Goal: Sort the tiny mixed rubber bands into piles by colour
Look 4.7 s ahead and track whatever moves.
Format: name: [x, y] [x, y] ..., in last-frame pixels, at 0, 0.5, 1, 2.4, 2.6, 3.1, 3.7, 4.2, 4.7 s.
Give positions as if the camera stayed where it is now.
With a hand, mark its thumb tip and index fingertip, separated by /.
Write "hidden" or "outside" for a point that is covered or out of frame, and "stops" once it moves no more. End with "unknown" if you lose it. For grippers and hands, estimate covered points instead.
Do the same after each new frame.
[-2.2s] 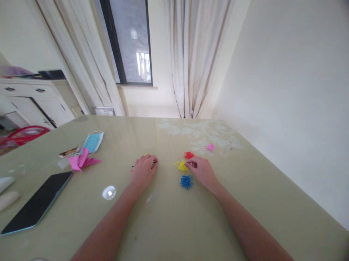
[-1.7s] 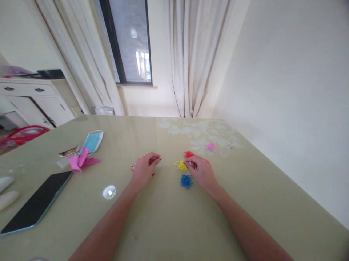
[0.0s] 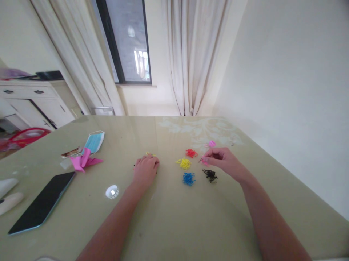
black rubber band: [200, 161] [213, 174] hidden hidden hidden hidden hidden hidden hidden
blue rubber band: hidden hidden [180, 168] [188, 178] hidden hidden hidden hidden hidden
blue rubber band: hidden hidden hidden hidden hidden [168, 158] [170, 161] [171, 159] [178, 165]
left hand: [157, 163]/[158, 166] [160, 159]/[163, 157] [180, 167]/[177, 167] [154, 158]/[155, 159] [155, 156]/[156, 156] [167, 156]/[167, 158] [170, 159]/[170, 160] [171, 159]/[169, 160] [178, 165]/[176, 166]
right hand: [202, 160]/[204, 163] [216, 173]/[219, 177] [183, 169]/[185, 171] [187, 176]/[194, 177] [185, 170]/[192, 173] [178, 167]/[179, 167] [187, 163]/[186, 164] [188, 156]/[189, 158] [183, 162]/[183, 161]

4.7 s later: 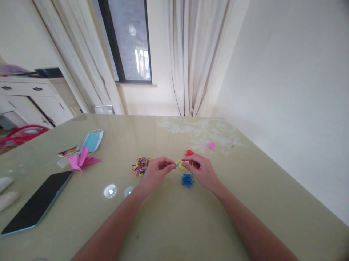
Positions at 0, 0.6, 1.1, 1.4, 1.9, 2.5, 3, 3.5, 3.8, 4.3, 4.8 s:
blue rubber band: [177, 166] [182, 166] [191, 160] [185, 176] hidden hidden hidden hidden hidden hidden hidden
red rubber band: hidden hidden hidden hidden [160, 157] [178, 171] [188, 159] [180, 174] [180, 174] [179, 174] [185, 157]
left hand: [177, 165]/[175, 166] [174, 165]/[174, 165] [150, 161]/[151, 162] [151, 159]/[152, 160] [162, 155]/[160, 155] [180, 168]/[175, 169] [162, 162]/[161, 162] [154, 163]/[155, 163] stops
right hand: [183, 162]/[182, 162] [185, 164]/[186, 167] [193, 161]/[194, 165] [184, 176]/[188, 178] [183, 174]/[187, 175] [179, 170]/[180, 172] [190, 160]/[192, 165] [195, 153]/[196, 156] [183, 169]/[183, 170] [181, 173]/[180, 176] [186, 158]/[185, 159]

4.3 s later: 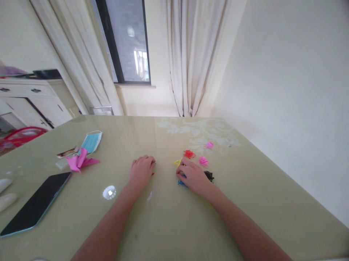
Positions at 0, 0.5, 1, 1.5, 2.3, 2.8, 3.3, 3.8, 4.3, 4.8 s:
red rubber band: [177, 174] [183, 157] hidden hidden hidden hidden hidden hidden hidden hidden
red rubber band: hidden hidden hidden hidden hidden hidden [169, 165] [174, 168] [191, 160] [190, 152]
yellow rubber band: hidden hidden hidden hidden [154, 162] [155, 163] [171, 164] [173, 165] [167, 160] [168, 161]
left hand: [153, 163]/[154, 165] [153, 163]/[154, 165] [153, 163]/[154, 166] [152, 163]/[154, 164] [152, 162]/[153, 162] [152, 161]/[153, 163] [169, 162]/[169, 163] [174, 163]/[172, 165] [168, 161]/[167, 160] [169, 162]/[168, 162]
right hand: [179, 174]/[178, 176] [184, 158]/[184, 160] [188, 164]/[185, 166] [188, 174]/[182, 175] [189, 173]/[182, 177] [189, 173]/[184, 179] [175, 169]/[174, 166] [179, 165]/[178, 167] [194, 156]/[194, 162] [193, 149]/[192, 152]

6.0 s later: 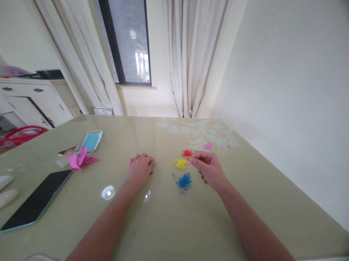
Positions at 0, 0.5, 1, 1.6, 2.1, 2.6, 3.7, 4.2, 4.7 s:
yellow rubber band: hidden hidden [158, 161] [173, 168] [184, 160] [183, 162] hidden hidden hidden
black rubber band: hidden hidden hidden hidden [160, 166] [160, 162] [191, 155] [199, 167] [206, 172]
left hand: [152, 162]/[153, 162] [154, 160]/[156, 161] [156, 159]/[157, 160] [174, 170]/[172, 165] [159, 162]/[159, 164] [159, 161]/[159, 164] [152, 163]/[151, 161] [149, 161]/[150, 163] [149, 156]/[152, 156]
right hand: [190, 159]/[191, 163] [184, 158]/[185, 162] [180, 161]/[183, 166] [174, 167]/[172, 167] [186, 160]/[187, 162] [185, 161]/[185, 162] [193, 154]/[193, 156] [200, 163]/[202, 167] [206, 167]/[213, 172]

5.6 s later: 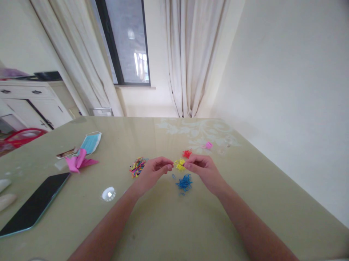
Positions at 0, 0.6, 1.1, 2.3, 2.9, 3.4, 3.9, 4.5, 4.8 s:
black rubber band: [182, 165] [195, 160] [206, 174] hidden hidden hidden hidden hidden hidden
blue rubber band: hidden hidden hidden hidden hidden [177, 172] [190, 175] [182, 182] hidden
left hand: [171, 165]/[172, 166] [154, 163]/[157, 164] [156, 161]/[160, 159] [150, 166]/[151, 169] [152, 159]/[155, 160] [177, 169]/[175, 170] [153, 163]/[155, 160] [151, 161]/[155, 160] [158, 158]/[159, 159]
right hand: [184, 165]/[185, 168] [197, 162]/[200, 164] [206, 173]/[209, 174] [203, 177]/[204, 176] [205, 173]/[208, 174] [178, 173]/[178, 174] [192, 177]/[196, 179] [185, 180]/[183, 183] [184, 175]/[184, 178]

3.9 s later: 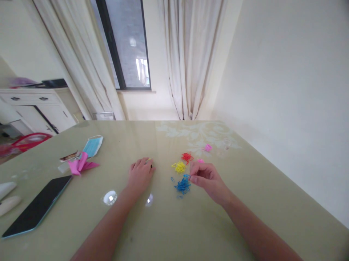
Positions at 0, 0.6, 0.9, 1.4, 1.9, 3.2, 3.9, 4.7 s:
blue rubber band: [187, 177] [181, 184] hidden hidden hidden hidden hidden hidden
black rubber band: hidden hidden hidden [177, 174] [185, 172] [199, 179] hidden hidden
yellow rubber band: hidden hidden hidden hidden hidden [165, 164] [171, 166] [171, 169]
left hand: [153, 166]/[155, 163] [151, 163]/[154, 163] [157, 161]/[158, 162] [177, 172]/[176, 172] [166, 167]/[166, 166] [164, 163]/[163, 163] [167, 164]/[168, 163] [169, 166]/[169, 169]
right hand: [189, 179]/[193, 181] [184, 182]/[183, 186] [183, 178]/[182, 180] [180, 176]/[179, 178] [187, 173]/[190, 177] [199, 172]/[211, 176] [188, 176]/[199, 181] [182, 173]/[185, 175]

